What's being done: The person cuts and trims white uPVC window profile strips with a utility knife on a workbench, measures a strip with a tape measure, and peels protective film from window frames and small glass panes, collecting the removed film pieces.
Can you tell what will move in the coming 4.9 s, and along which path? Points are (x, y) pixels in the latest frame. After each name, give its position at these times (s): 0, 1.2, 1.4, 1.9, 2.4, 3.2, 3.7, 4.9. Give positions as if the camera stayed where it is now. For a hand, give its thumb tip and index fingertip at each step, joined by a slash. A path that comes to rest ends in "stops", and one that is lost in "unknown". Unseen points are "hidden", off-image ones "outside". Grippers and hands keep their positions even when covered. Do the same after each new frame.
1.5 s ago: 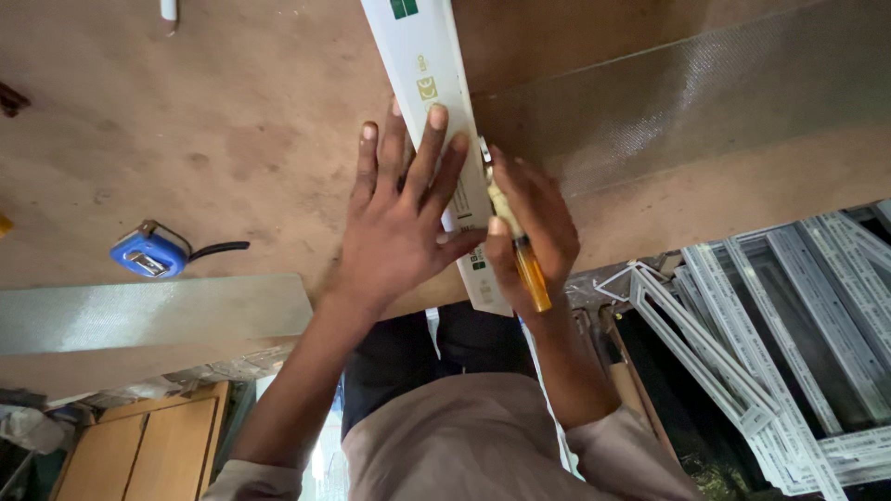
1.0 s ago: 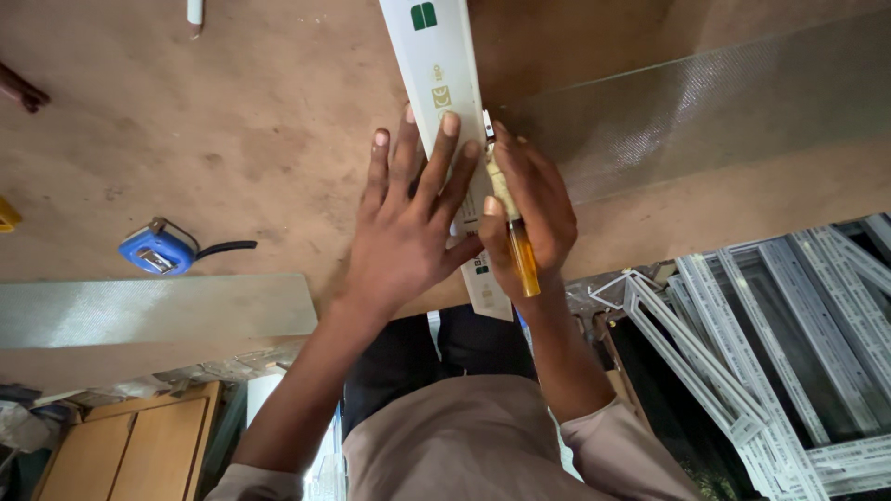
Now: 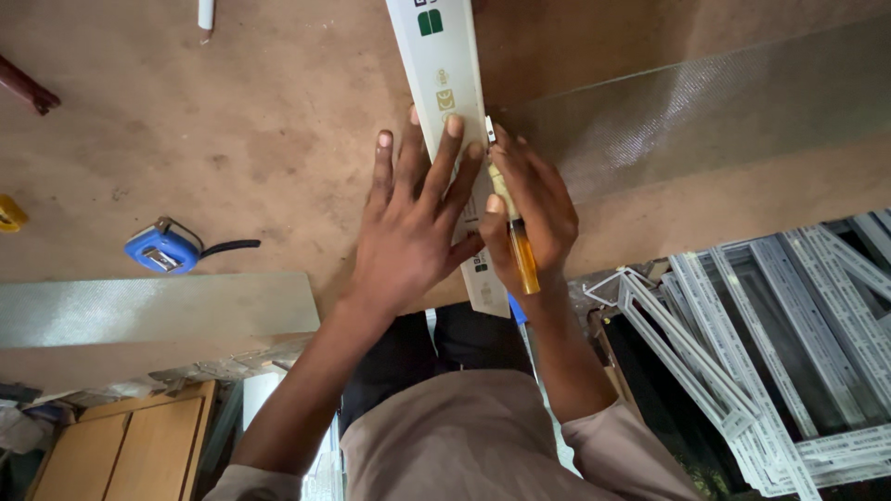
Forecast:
glass cutter with amber handle: (511, 209) (538, 211) (515, 214) (509, 209) (508, 234) (539, 276) (570, 308) (569, 246)
white uPVC profile strip: (450, 118) (450, 118) (450, 118) (450, 118) (450, 118) (434, 151) (401, 149) (374, 98)
long frosted glass pane: (682, 122) (682, 122) (682, 122) (682, 122) (682, 122) (682, 122) (682, 122) (647, 179)
left hand: (483, 234)/(474, 147) (489, 242)/(465, 149) (485, 237)/(467, 149) (486, 235)/(469, 149) (485, 233)/(467, 143) (460, 226)/(437, 121) (469, 190)/(480, 105) (535, 268)/(536, 267)
right hand: (493, 194)/(500, 148) (536, 206)/(527, 153) (504, 202)/(504, 153) (496, 194)/(498, 151) (495, 218)/(498, 180) (541, 284)/(533, 254) (592, 318)/(560, 295) (594, 245)/(556, 254)

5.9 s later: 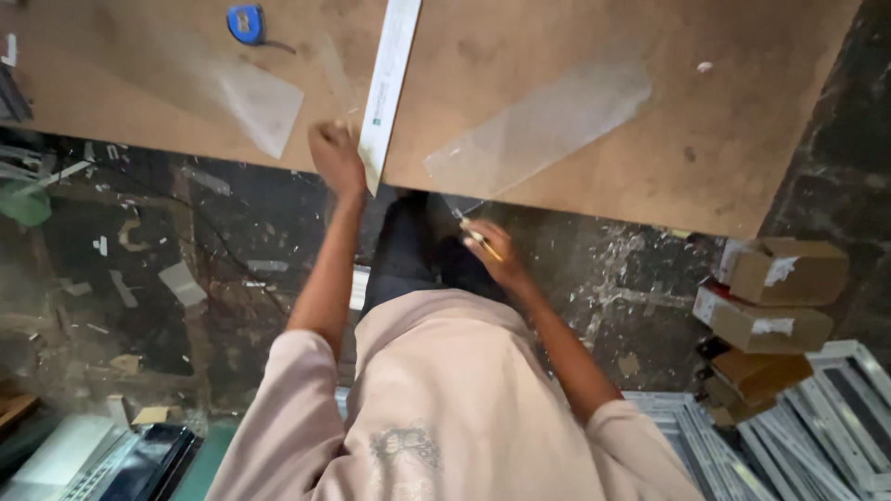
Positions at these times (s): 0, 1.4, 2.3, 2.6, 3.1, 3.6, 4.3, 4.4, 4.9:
glass cutter with amber handle: (480, 239) (410, 70) stops
long frosted glass pane: (540, 132) (515, 119) outside outside outside outside outside outside outside
narrow glass offcut: (336, 81) (311, 53) stops
left hand: (336, 113)/(334, 122) (421, 157)/(410, 158) outside outside outside outside outside outside outside
right hand: (462, 237)/(459, 220) (587, 147)/(594, 124) outside outside outside outside outside outside outside

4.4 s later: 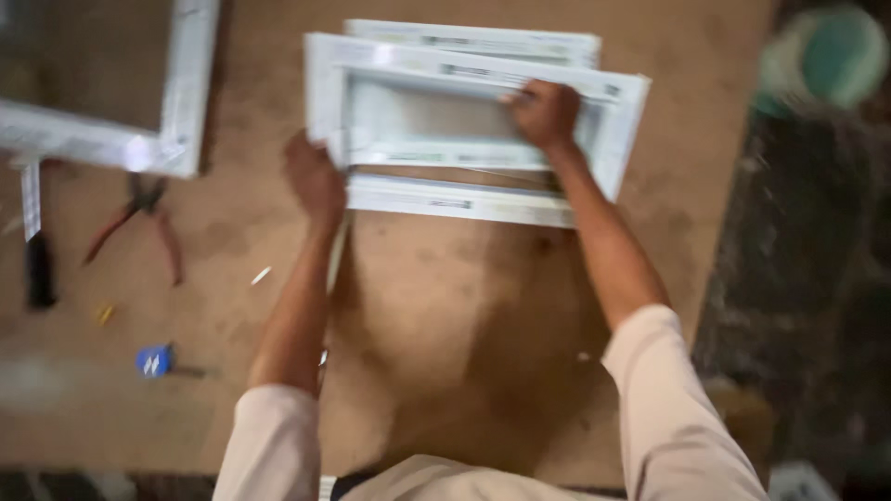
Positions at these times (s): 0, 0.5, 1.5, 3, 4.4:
long frosted glass pane: (473, 125) (460, 127) (460, 129) (473, 143) (478, 166)
white rectangular uPVC window frame: (473, 132) (439, 137) (440, 137) (481, 139) (496, 149)
left hand: (320, 143)/(307, 122) (314, 142)/(310, 130) (313, 142)/(307, 130) (321, 142)/(313, 130) (310, 115)/(322, 121)
right hand: (497, 91)/(517, 96) (486, 79)/(509, 87) (482, 78)/(503, 86) (454, 194)/(436, 118) (439, 187)/(452, 143)

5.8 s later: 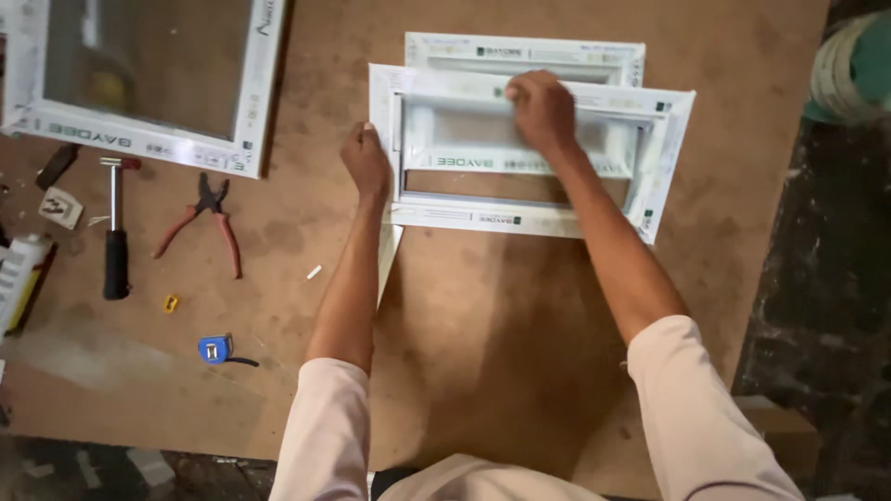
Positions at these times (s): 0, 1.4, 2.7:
long frosted glass pane: (515, 132) (501, 366) hidden
blue tape measure: (214, 349) (214, 349) (448, 325)
left hand: (365, 116)/(375, 128) (374, 437)/(368, 426) (384, 317)/(383, 320)
right hand: (513, 88)/(510, 88) (509, 342)/(520, 334) (437, 331)/(439, 314)

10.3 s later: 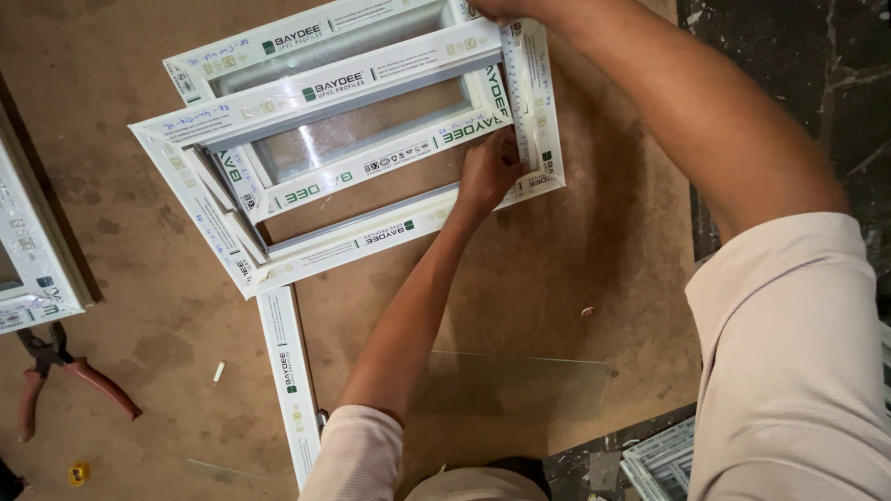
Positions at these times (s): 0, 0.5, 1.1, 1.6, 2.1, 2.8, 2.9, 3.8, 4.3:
long frosted glass pane: (501, 385) (501, 385) (501, 385) (501, 385) (476, 399) (531, 413) (533, 429) (466, 338) (466, 338)
blue tape measure: hidden hidden hidden (524, 383) (567, 445) (630, 425) (648, 450) outside (656, 410)
left hand: (526, 165)/(519, 138) (525, 163)/(518, 137) (501, 163)/(501, 143) (412, 444)/(403, 415) (465, 383)/(418, 357) (474, 353)/(411, 339) (461, 341)/(422, 319) (498, 370)/(493, 336) (538, 458)/(525, 439)

